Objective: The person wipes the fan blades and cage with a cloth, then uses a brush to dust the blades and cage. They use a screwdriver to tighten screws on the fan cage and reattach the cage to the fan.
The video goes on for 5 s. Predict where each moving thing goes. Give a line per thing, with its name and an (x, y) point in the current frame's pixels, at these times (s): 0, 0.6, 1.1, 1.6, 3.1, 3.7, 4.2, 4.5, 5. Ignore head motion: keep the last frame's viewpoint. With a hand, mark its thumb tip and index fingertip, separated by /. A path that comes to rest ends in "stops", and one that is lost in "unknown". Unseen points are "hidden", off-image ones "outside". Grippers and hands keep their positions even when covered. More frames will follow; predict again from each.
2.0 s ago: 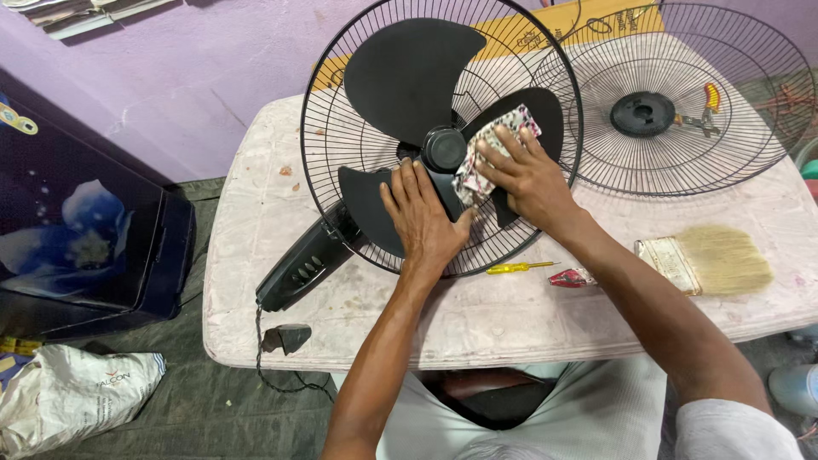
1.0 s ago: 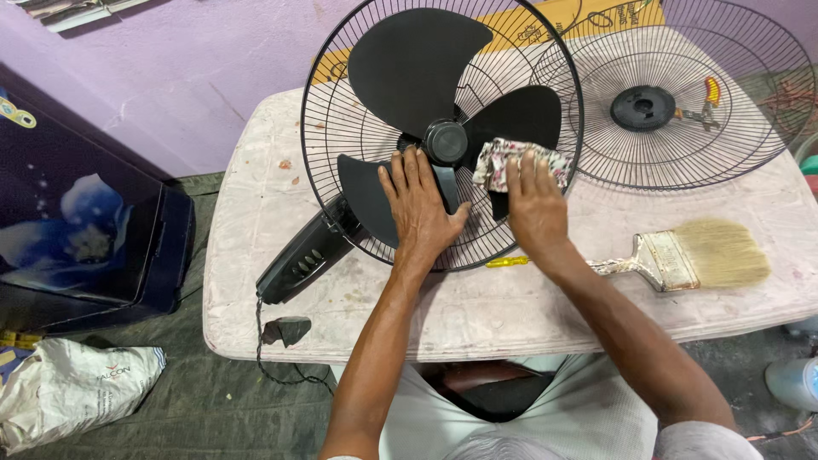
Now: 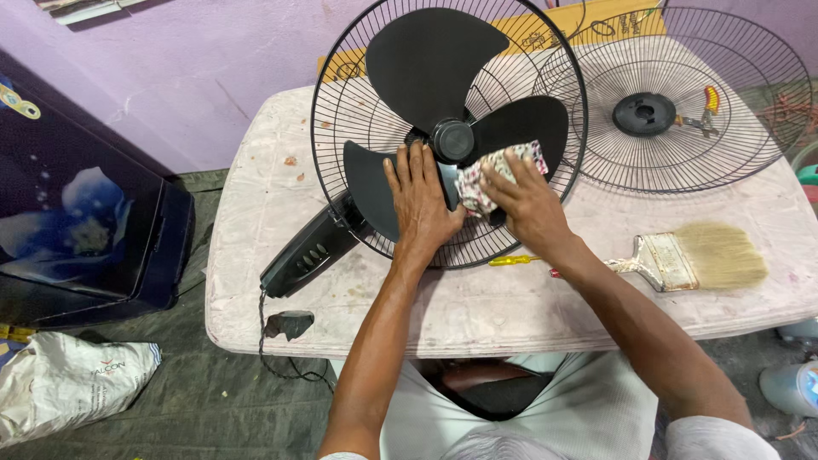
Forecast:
floral patterned cloth: (496, 176) (492, 129) (493, 74) (449, 116) (578, 193) (750, 232) (725, 251) (718, 247) hidden
left hand: (461, 204)/(422, 147) (437, 198)/(423, 131) (419, 193)/(430, 127) (426, 196)/(435, 137) (463, 205)/(411, 148) (440, 299)/(419, 277) (433, 302)/(413, 283) (426, 301)/(405, 286) (407, 293)/(388, 275)
right hand: (511, 197)/(482, 184) (527, 142)/(498, 122) (519, 91)/(498, 63) (482, 133)/(446, 111) (590, 182)/(577, 168) (782, 249)/(780, 240) (750, 275)/(740, 256) (704, 284)/(708, 267) (567, 259)/(582, 249)

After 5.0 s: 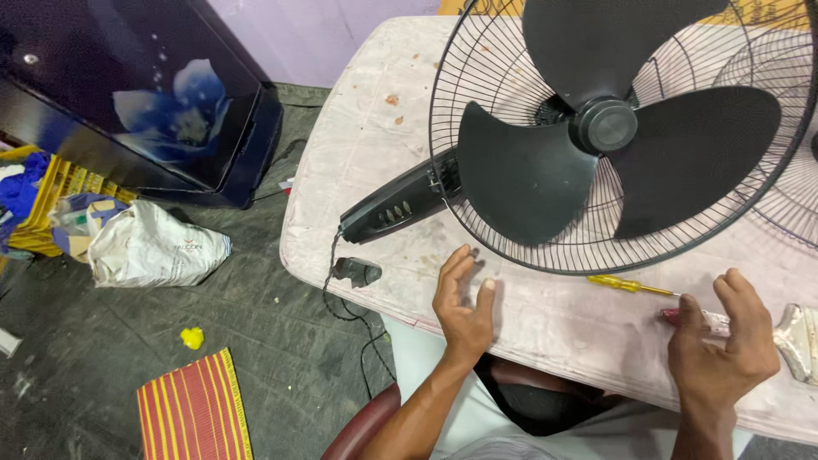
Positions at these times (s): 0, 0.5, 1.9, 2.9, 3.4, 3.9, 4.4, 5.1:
black three-blade fan with wire cage: (606, 125) (608, 128) (606, 133) (600, 135) (609, 134) (588, 138) (591, 139) (590, 131)
left hand: (487, 280)/(472, 255) (442, 192)/(433, 174) (453, 205)/(438, 181) (452, 204)/(444, 192) (456, 205)/(449, 195) (436, 188)/(430, 177) (456, 215)/(451, 222) (456, 218)/(454, 221)
right hand: (691, 300)/(719, 297) (663, 299)/(680, 294) (664, 299)/(672, 294) (658, 300)/(668, 301) (647, 296)/(663, 289) (498, 274)/(491, 248) (498, 267)/(492, 249) (525, 268)/(529, 274)

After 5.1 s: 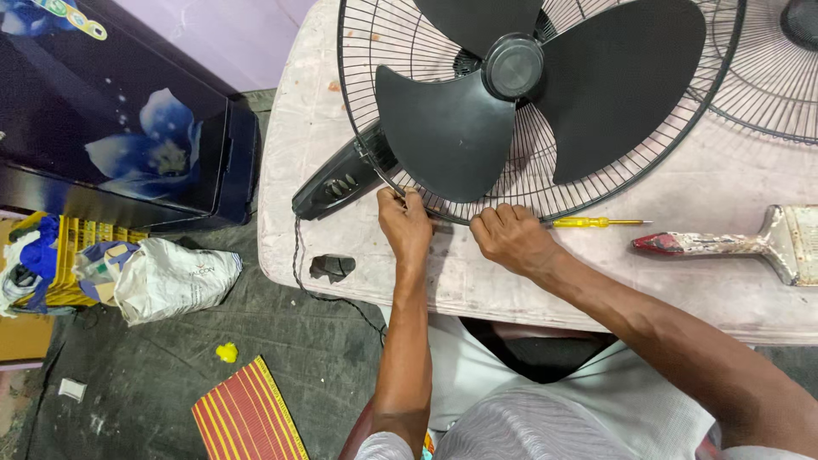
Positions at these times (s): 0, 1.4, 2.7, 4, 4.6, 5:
black three-blade fan with wire cage: (514, 68) (523, 64) (531, 66) (530, 59) (532, 62) (525, 67)
left hand: (410, 191)/(410, 195) (425, 185)/(423, 195) (446, 208)/(437, 201) (453, 200)/(443, 204) stops
right hand: (491, 224)/(496, 230) (633, 169)/(655, 165) (681, 144)/(691, 143) (712, 99)/(728, 84) (756, 1)/outside outside

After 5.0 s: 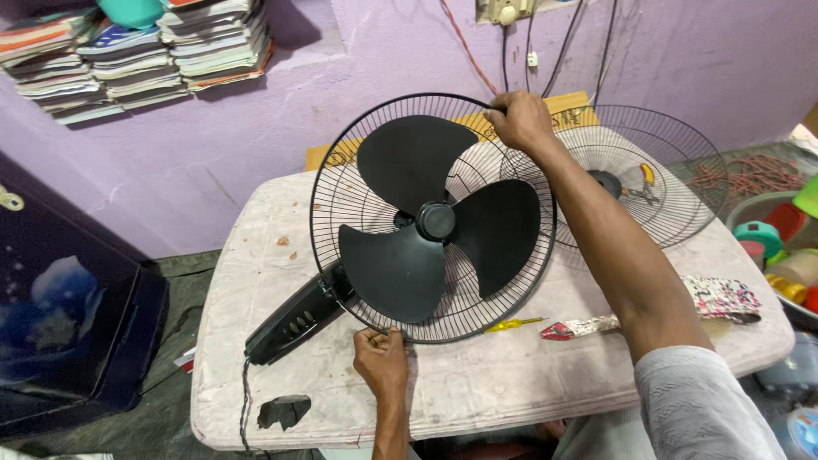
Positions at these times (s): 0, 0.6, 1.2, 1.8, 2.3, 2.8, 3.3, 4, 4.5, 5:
left hand: (394, 329)/(386, 333) (352, 324)/(351, 339) (306, 187)/(313, 177) (313, 185)/(316, 170) (306, 233)/(310, 226) (313, 271)/(310, 258) (313, 269)/(315, 258) (316, 284)/(318, 273) (324, 300)/(316, 278) (329, 297)/(316, 270)
right hand: (488, 114)/(493, 108) (518, 144)/(526, 138) (545, 225)/(548, 210) (546, 229)/(550, 216) (547, 232)/(550, 219) (547, 231)/(551, 218) (547, 220)/(554, 212) (552, 229)/(554, 212) (550, 229)/(553, 217) (586, 234)/(585, 231)

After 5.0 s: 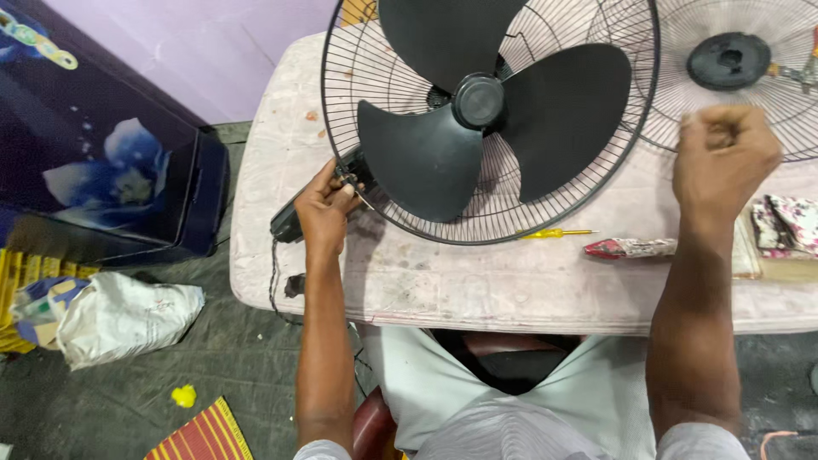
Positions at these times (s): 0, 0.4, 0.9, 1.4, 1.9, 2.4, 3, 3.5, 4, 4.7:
yellow screwdriver: (556, 233) (546, 236) (447, 256) (378, 224) (375, 223) (371, 215) (370, 220) (367, 212) (369, 221) (366, 211)
left hand: (353, 189)/(338, 158) (341, 181)/(338, 161) stops
right hand: (694, 130)/(695, 125) (551, 239)/(556, 232) (447, 261)/(450, 249) (387, 231)/(386, 225) (381, 227)/(379, 223) (373, 228)/(378, 222) (368, 219)/(371, 226) (372, 214)/(369, 220) (374, 215)/(370, 222) (366, 215)/(369, 219)

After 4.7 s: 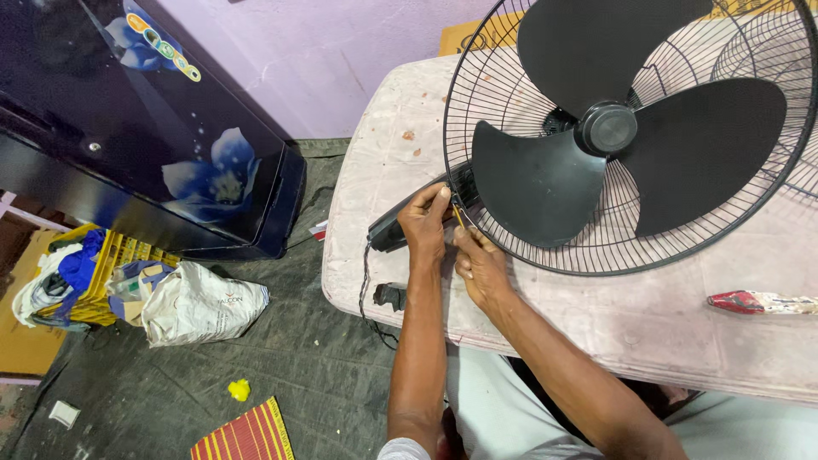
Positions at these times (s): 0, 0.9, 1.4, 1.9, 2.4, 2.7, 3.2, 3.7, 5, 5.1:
yellow screwdriver: (461, 226) (463, 238) (464, 239) (463, 240) (460, 240) (463, 278) (489, 289) (575, 282) (796, 260) (796, 260)
black three-blade fan with wire cage: (608, 129) (606, 127) (607, 127) (607, 129) (605, 128) (602, 128) (595, 129) (562, 123) (596, 135) (598, 136)
left hand: (446, 190)/(446, 185) (445, 190)/(445, 185) (445, 190)/(444, 185) (444, 190)/(445, 186) (444, 189)/(444, 184) (453, 186)/(447, 175) (452, 182)/(446, 172) (435, 186)/(421, 176) (441, 199)/(436, 191) (441, 200)/(435, 193)
right hand: (461, 230)/(462, 234) (470, 229)/(461, 234) (471, 229)/(462, 231) (472, 229)/(461, 232) (466, 227)/(456, 234) (463, 285)/(464, 292) (485, 295)/(486, 297) (591, 280)/(567, 289) outside outside

